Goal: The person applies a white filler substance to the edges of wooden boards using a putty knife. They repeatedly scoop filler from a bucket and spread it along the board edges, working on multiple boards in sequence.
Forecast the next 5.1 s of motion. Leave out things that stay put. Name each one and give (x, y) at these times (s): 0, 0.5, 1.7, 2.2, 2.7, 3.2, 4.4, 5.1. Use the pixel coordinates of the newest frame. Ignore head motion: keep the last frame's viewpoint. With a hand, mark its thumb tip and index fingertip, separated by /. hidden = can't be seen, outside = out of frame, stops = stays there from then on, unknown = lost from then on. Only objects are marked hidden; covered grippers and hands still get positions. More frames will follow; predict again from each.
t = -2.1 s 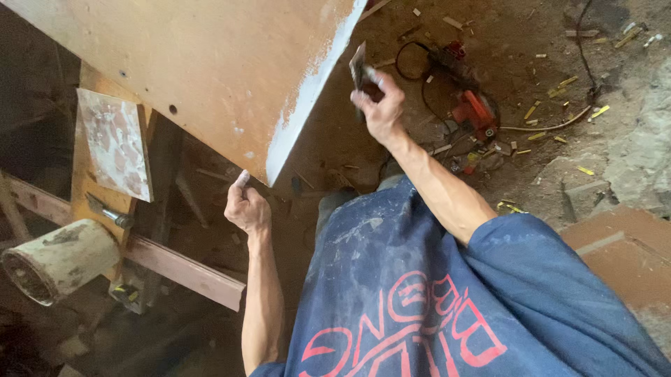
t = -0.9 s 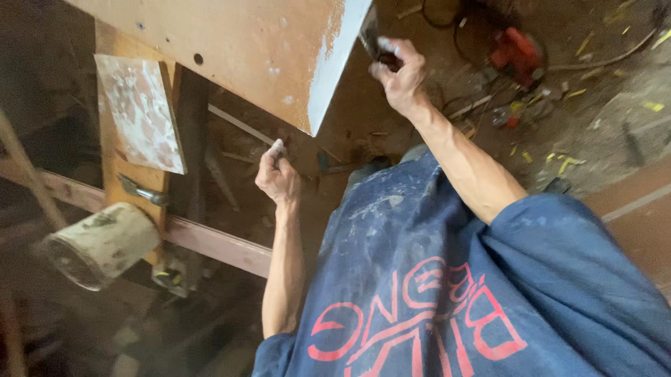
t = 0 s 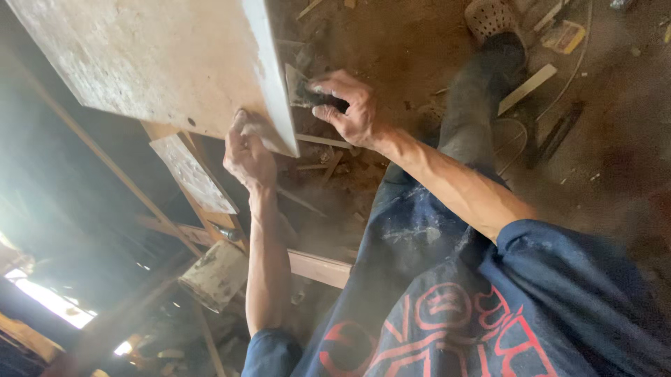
putty knife with brown wooden handle: (312, 96) (330, 117) (327, 154) (307, 126) (292, 112) (236, 152) (243, 49) (191, 35)
left hand: (247, 136)/(240, 115) (256, 157)/(252, 136) (262, 164)/(256, 146) (290, 195)/(278, 184) (312, 211)/(301, 203) (295, 230)/(282, 222) (264, 169)/(262, 158) (228, 325)/(235, 289)
right hand: (314, 108)/(312, 89) (321, 133)/(328, 115) (327, 163)/(328, 150) (324, 124)/(297, 129) (296, 93)/(289, 123) (245, 149)/(235, 163) (254, 69)/(248, 47) (250, 175)/(234, 170)

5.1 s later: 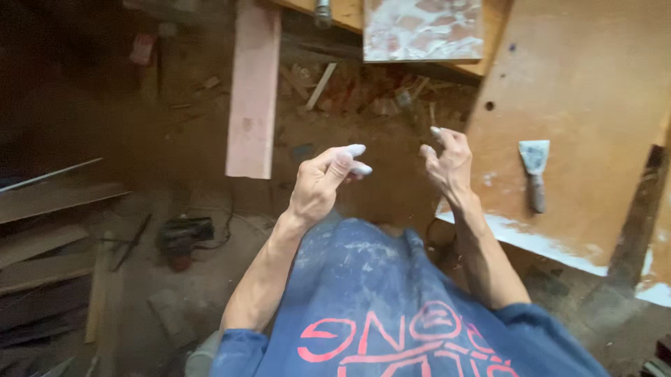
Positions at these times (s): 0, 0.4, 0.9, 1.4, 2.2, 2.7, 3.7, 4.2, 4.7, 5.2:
left hand: (348, 150)/(365, 143) (222, 84)/(258, 67) outside outside outside outside outside outside outside outside
right hand: (426, 146)/(435, 129) (323, 39)/(329, 30) outside outside outside outside outside outside outside outside

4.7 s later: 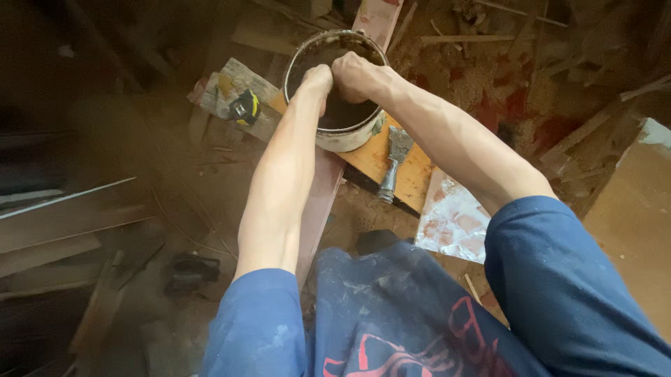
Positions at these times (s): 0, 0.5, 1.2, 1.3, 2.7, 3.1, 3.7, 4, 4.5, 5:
putty knife with brown wooden handle: outside outside outside outside outside outside outside (527, 355) (483, 292) (469, 301)
left hand: (322, 74)/(324, 80) (316, 68)/(316, 75) (311, 51)/(320, 66) (314, 59)/(318, 64) (390, 284)/(399, 276) (441, 292)/(425, 293) (433, 269)/(424, 276) (432, 260)/(423, 266) (420, 248)/(411, 234) (418, 257)/(414, 249)
right hand: (346, 86)/(347, 81) (337, 90)/(342, 90) (332, 64)/(333, 72) (341, 73)/(343, 75) outside outside outside (526, 358)/(535, 351) (475, 297)/(488, 282) (463, 313)/(467, 293)

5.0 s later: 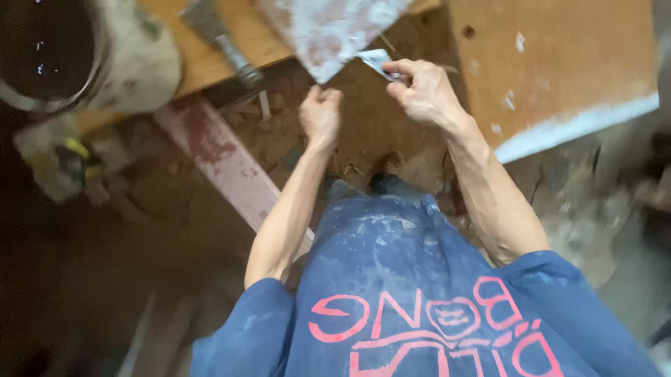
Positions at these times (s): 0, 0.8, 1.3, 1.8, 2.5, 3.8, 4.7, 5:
putty knife with brown wooden handle: (391, 72) (472, 198) (460, 183) (460, 168) (452, 162) (512, 147) (526, 132) (543, 125)
left hand: (335, 94)/(329, 93) (461, 115)/(443, 121) (466, 121)/(450, 118) (465, 122)/(451, 118) (465, 123)/(454, 124) (449, 148)/(449, 122) (442, 150)/(447, 122) (442, 149)/(451, 123)
right hand: (398, 87)/(387, 68) (465, 199)/(475, 186) (454, 183)/(466, 172) (455, 167)/(466, 161) (445, 162)/(458, 157) (517, 158)/(493, 160) (523, 140)/(507, 143) (543, 143)/(536, 134)

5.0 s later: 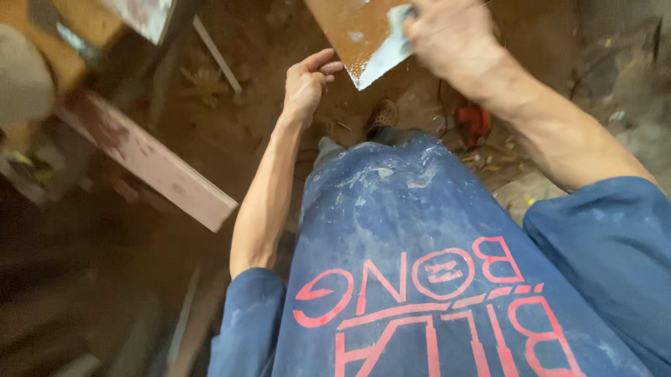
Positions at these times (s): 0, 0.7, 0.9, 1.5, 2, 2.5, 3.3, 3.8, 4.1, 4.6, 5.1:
putty knife with brown wooden handle: (412, 21) (368, 98) (360, 102) (373, 103) (505, 12) (491, 1) (475, 12) (460, 23) (420, 52) (396, 72) (393, 67)
left hand: (322, 84)/(331, 50) (307, 94)/(318, 75) (296, 98)/(308, 79) (298, 87)/(309, 69) (335, 33)/(341, 9) (351, 27)/(359, 1) (341, 21)/outside (326, 23)/(334, 1) (322, 28)/(330, 8) (308, 39)/(317, 17) (302, 52)/(312, 32)
right hand: (425, 46)/(415, 36) (363, 105)/(380, 88) (351, 112)/(367, 97) (363, 108)/(376, 96) (505, 11)/outside (492, 4)/outside (471, 21)/(486, 4) (454, 35)/(466, 20) (422, 59)/(427, 44) (403, 69)/(406, 59) (401, 69)/(412, 52)

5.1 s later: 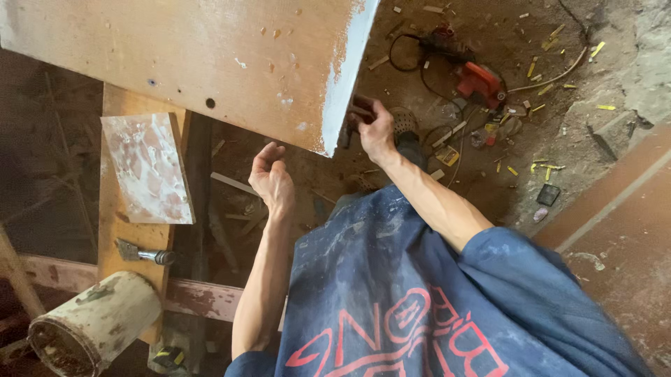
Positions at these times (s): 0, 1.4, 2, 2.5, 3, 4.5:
putty knife with brown wooden handle: (349, 119) (392, 68) (357, 15) outside outside outside
left hand: (277, 162)/(275, 145) (273, 165)/(266, 153) (295, 187)/(284, 185) (288, 128)/(277, 113) (312, 59)/(318, 44) (285, 133)/(285, 119)
right hand: (356, 117)/(354, 99) (401, 80)/(383, 64) (365, 28)/(356, 34) outside outside outside

